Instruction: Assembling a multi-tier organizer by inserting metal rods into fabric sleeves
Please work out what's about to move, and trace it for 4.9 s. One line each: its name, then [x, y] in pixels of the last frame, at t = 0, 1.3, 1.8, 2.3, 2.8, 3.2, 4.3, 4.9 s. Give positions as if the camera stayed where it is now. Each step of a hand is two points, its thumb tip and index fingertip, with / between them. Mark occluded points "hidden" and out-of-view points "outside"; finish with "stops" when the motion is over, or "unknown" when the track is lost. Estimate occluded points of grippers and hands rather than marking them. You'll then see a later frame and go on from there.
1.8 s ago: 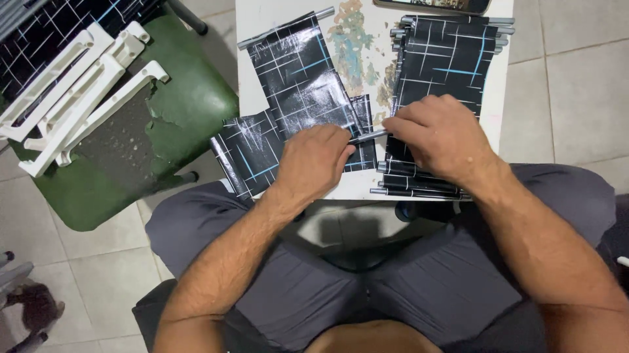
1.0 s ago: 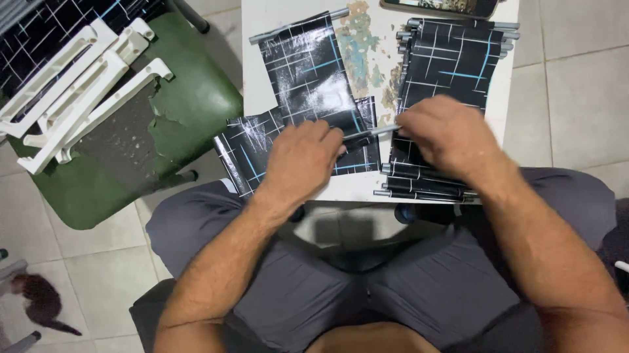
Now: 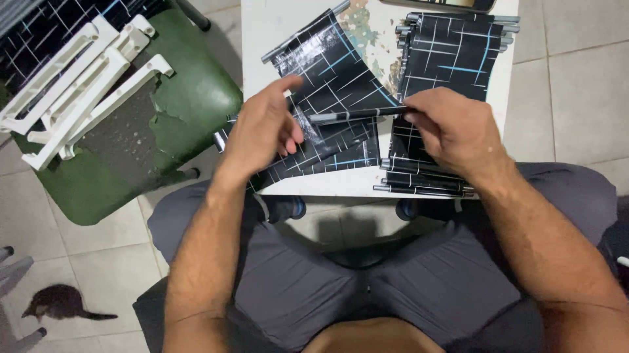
black grid-patterned fabric sleeve with rod: [329, 74] [444, 105] [438, 106] stops
gray metal rod: [358, 115] [415, 178] hidden hidden hidden hidden hidden hidden
left hand: [287, 97]/[303, 88] [368, 110]/[369, 63] [288, 89]/[279, 63] [100, 20]/[111, 17] [56, 16]/[64, 18] [90, 73]/[93, 75] outside [376, 165]/[382, 167]
right hand: [409, 115]/[401, 109] [432, 184]/[449, 165] [429, 145]/[435, 128] [466, 105]/[469, 111] [478, 115]/[484, 118] [482, 117]/[487, 124] [409, 149]/[423, 148] [400, 197]/[367, 156]

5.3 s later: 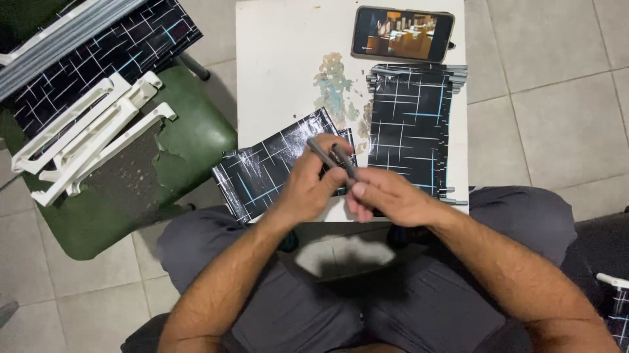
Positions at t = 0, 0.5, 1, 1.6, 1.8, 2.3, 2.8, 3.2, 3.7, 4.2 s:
black grid-patterned fabric sleeve: [275, 167] [277, 164] [301, 182] [304, 184] [304, 179] [303, 180] [309, 187] [310, 184] [304, 185] [303, 183]
gray metal rod: [328, 161] [387, 94] [372, 108] [369, 115] [372, 121] [364, 131] [359, 141] [361, 136] [357, 137] [355, 135]
gray metal rod: [347, 167] [411, 103] [395, 113] [392, 116] [397, 119] [389, 127] [379, 136] [387, 96] [396, 48] [430, 25]
left hand: [342, 165]/[348, 147] [330, 145]/[346, 140] [329, 139]/[326, 135] [327, 140]/[330, 141] [324, 132]/[325, 131] [322, 134]/[322, 132] [334, 145]/[336, 138] [331, 145]/[339, 137] [317, 143]/[332, 135] [316, 143]/[329, 135]
right hand: [356, 185]/[351, 201] [407, 126]/[395, 129] [394, 135]/[387, 136] [395, 132]/[396, 126] [400, 130]/[397, 122] [396, 134]/[389, 130] [383, 141]/[380, 138] [393, 120]/[386, 111] [410, 56]/[404, 42] [442, 41]/[426, 22]

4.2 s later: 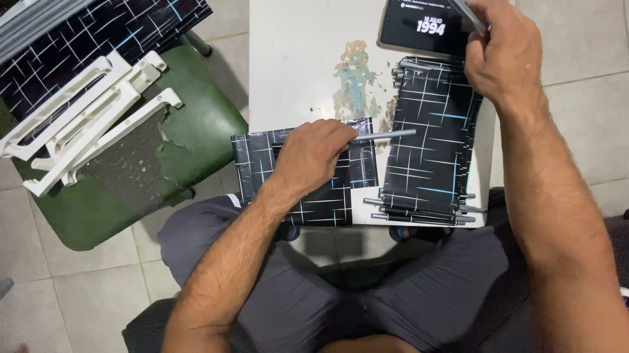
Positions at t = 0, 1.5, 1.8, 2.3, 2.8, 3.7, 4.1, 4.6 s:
black grid-patterned fabric sleeve: [319, 184] [357, 186] [342, 175] [344, 161] [342, 168] [324, 138] [330, 158] [327, 161]
gray metal rod: [379, 136] [386, 151] [376, 124] [367, 103] [365, 123] [349, 74] [342, 91] [337, 94]
gray metal rod: [472, 18] [427, 146] [431, 121] [429, 117] [427, 111] [419, 118] [364, 102] [360, 103]
left hand: [336, 142]/[351, 135] [365, 161]/[363, 148] [326, 130]/[327, 120] [317, 107]/[323, 101] [325, 124]/[326, 113] [322, 148]/[323, 112] [322, 131]/[314, 94] [326, 138]/[322, 96]
right hand: [483, 38]/[467, 14] [406, 151]/[403, 148] [412, 138]/[415, 122] [416, 134]/[425, 111] [413, 126]/[414, 120] [428, 129]/[424, 129] [377, 102]/[373, 86] [382, 101]/[373, 93]

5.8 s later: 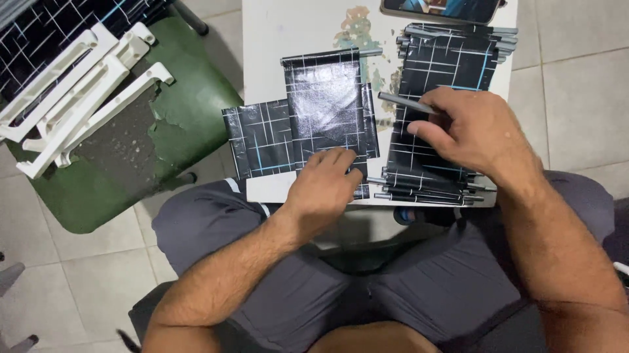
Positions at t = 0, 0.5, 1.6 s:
gray metal rod: [413, 105] [410, 121] [398, 154]
left hand: [345, 191]/[353, 180] [347, 194]/[349, 193] [342, 169]/[337, 168]
right hand: [413, 127]/[425, 108] [416, 140]/[424, 120] [417, 154]/[414, 147]

